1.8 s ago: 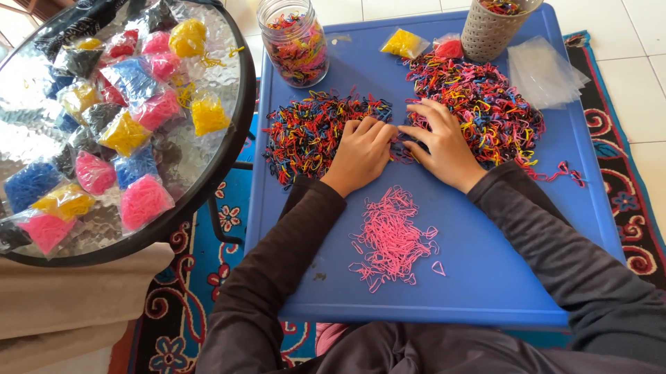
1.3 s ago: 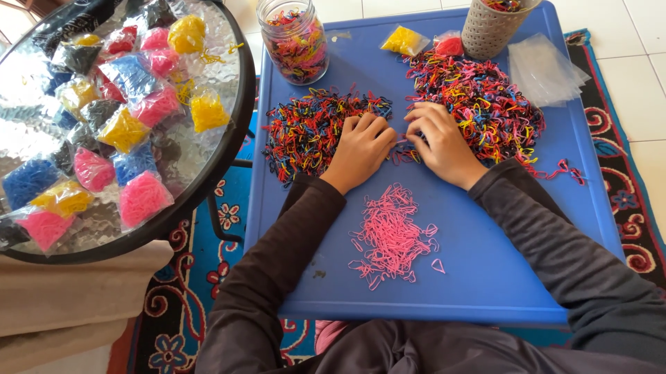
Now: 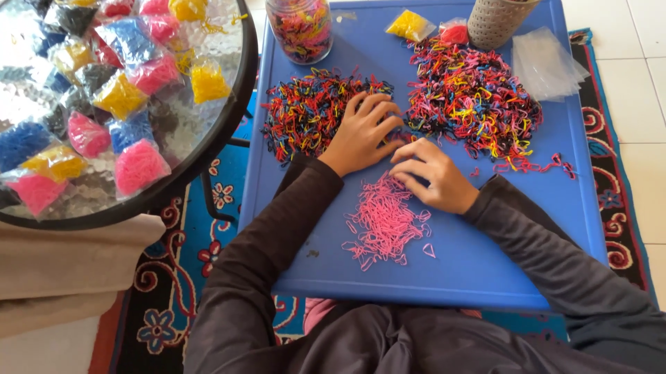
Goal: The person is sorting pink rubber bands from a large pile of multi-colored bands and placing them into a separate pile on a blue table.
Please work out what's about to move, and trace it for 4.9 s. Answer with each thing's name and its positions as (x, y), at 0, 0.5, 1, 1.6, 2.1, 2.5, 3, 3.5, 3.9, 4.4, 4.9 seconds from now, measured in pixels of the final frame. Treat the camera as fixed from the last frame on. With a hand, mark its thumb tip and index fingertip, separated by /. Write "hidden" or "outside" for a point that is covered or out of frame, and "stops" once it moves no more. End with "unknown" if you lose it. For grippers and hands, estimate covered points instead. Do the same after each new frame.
pink rubber band: hidden hidden hidden hidden hidden hidden hidden (414, 135) (422, 124) (432, 113) (430, 116)
left hand: (405, 138)/(400, 125) (409, 124)/(413, 120) (413, 123)/(408, 126) (420, 128)/(408, 127) (412, 136)/(413, 119) (407, 131)/(414, 122) (411, 135)/(427, 131) (413, 128)/(413, 129) (398, 112)/(396, 116) (411, 136)/(412, 133) (407, 124)/(405, 125)
right hand: (393, 173)/(393, 172) (426, 131)/(429, 122) (437, 121)/(435, 115) (418, 131)/(421, 131) (422, 126)/(418, 124) (433, 118)/(422, 114) (426, 122)/(424, 120) (413, 137)/(415, 138) (421, 124)/(421, 116) (433, 112)/(433, 112) (434, 113)/(436, 112)

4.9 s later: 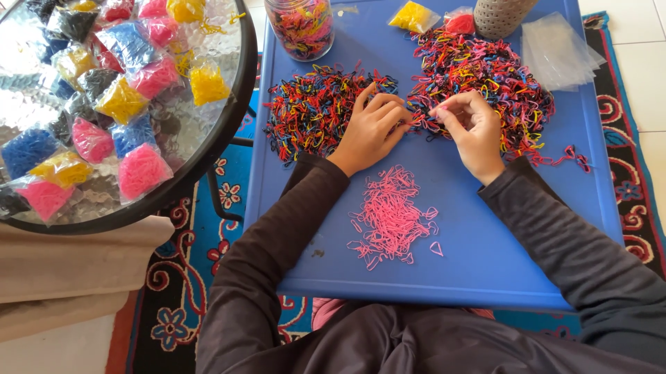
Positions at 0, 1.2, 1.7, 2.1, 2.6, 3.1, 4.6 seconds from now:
pink rubber band: (434, 112) (396, 158) hidden hidden hidden hidden hidden
left hand: (411, 121)/(408, 122) (367, 91)/(366, 94) (415, 139)/(417, 112) (409, 126)/(402, 122) (403, 120)/(402, 117) (394, 116)/(394, 108) (403, 121)/(403, 120)
right hand: (439, 109)/(441, 107) (405, 157)/(403, 158) (428, 124)/(433, 115) (427, 120)/(432, 120) (436, 113)/(442, 115) (413, 125)/(420, 116) (418, 113)/(419, 114)

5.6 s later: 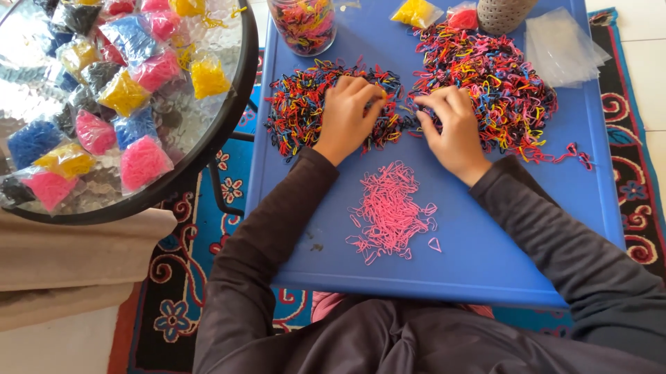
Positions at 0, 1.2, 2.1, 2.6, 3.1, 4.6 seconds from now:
pink rubber band: hidden hidden hidden (410, 120) (384, 176) hidden
left hand: (383, 103)/(382, 99) (399, 121)/(402, 111) (402, 124)/(402, 118) (405, 120)/(399, 119) (393, 111)/(398, 103) (403, 120)/(400, 120)
right hand: (419, 111)/(416, 101) (411, 124)/(417, 119) (408, 122)/(415, 122) (415, 116)/(417, 116) (385, 173)/(389, 172) (420, 115)/(418, 114)

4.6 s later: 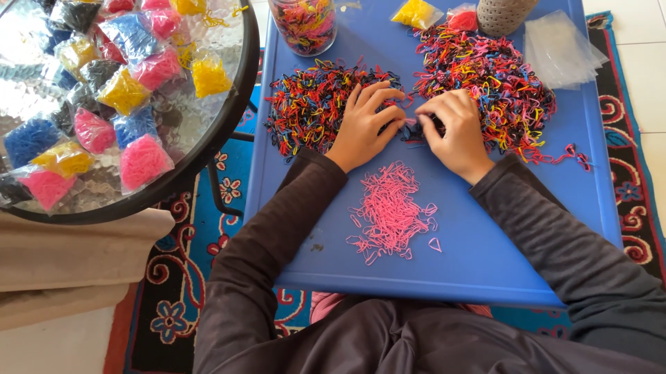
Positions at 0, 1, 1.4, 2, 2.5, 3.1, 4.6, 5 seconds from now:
pink rubber band: (411, 122) (385, 176) hidden hidden hidden hidden hidden hidden
pink rubber band: hidden hidden hidden (425, 108) (428, 108) (383, 170) hidden hidden
left hand: (405, 119)/(401, 120) (397, 112)/(403, 109) (414, 138)/(412, 142) (405, 141)/(408, 139) (411, 187)/(420, 143) (394, 119)/(400, 120) (400, 131)/(400, 123) (403, 127)/(402, 121)
right hand: (421, 114)/(419, 113) (388, 172)/(383, 174) (420, 116)/(426, 108) (432, 107)/(431, 107) (432, 106)/(430, 107) (393, 163)/(393, 164) (423, 123)/(416, 118) (414, 129)/(415, 121)

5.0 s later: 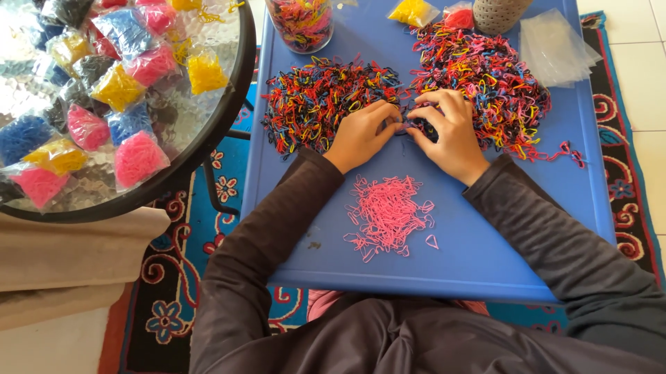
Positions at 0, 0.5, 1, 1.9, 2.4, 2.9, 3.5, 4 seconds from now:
pink rubber band: hidden (407, 121) (407, 125) (401, 137) hidden hidden hidden hidden
left hand: (400, 124)/(398, 118) (393, 116)/(396, 113) (401, 128)/(398, 124) (390, 113)/(389, 111) (397, 122)/(393, 120) (415, 146)/(419, 149) (405, 132)/(415, 122) (401, 130)/(412, 114)
right hand: (410, 126)/(412, 117) (417, 116)/(419, 118) (414, 122)/(414, 121) (408, 134)/(409, 135) (422, 126)/(425, 120) (430, 113)/(429, 113) (405, 153)/(400, 159) (433, 119)/(422, 108)

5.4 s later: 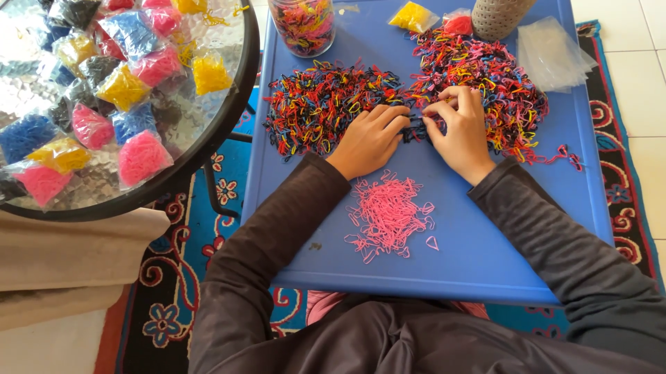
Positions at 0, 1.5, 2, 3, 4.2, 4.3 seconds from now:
left hand: (402, 132)/(409, 121) (408, 129)/(402, 129) (409, 131)/(414, 118) (406, 124)/(402, 126) (419, 151)/(417, 136) (416, 144)/(411, 132)
right hand: (428, 117)/(431, 112) (414, 126)/(414, 125) (413, 130)/(413, 128) (411, 134)/(424, 130) (449, 130)/(450, 125) (448, 128)/(451, 125)

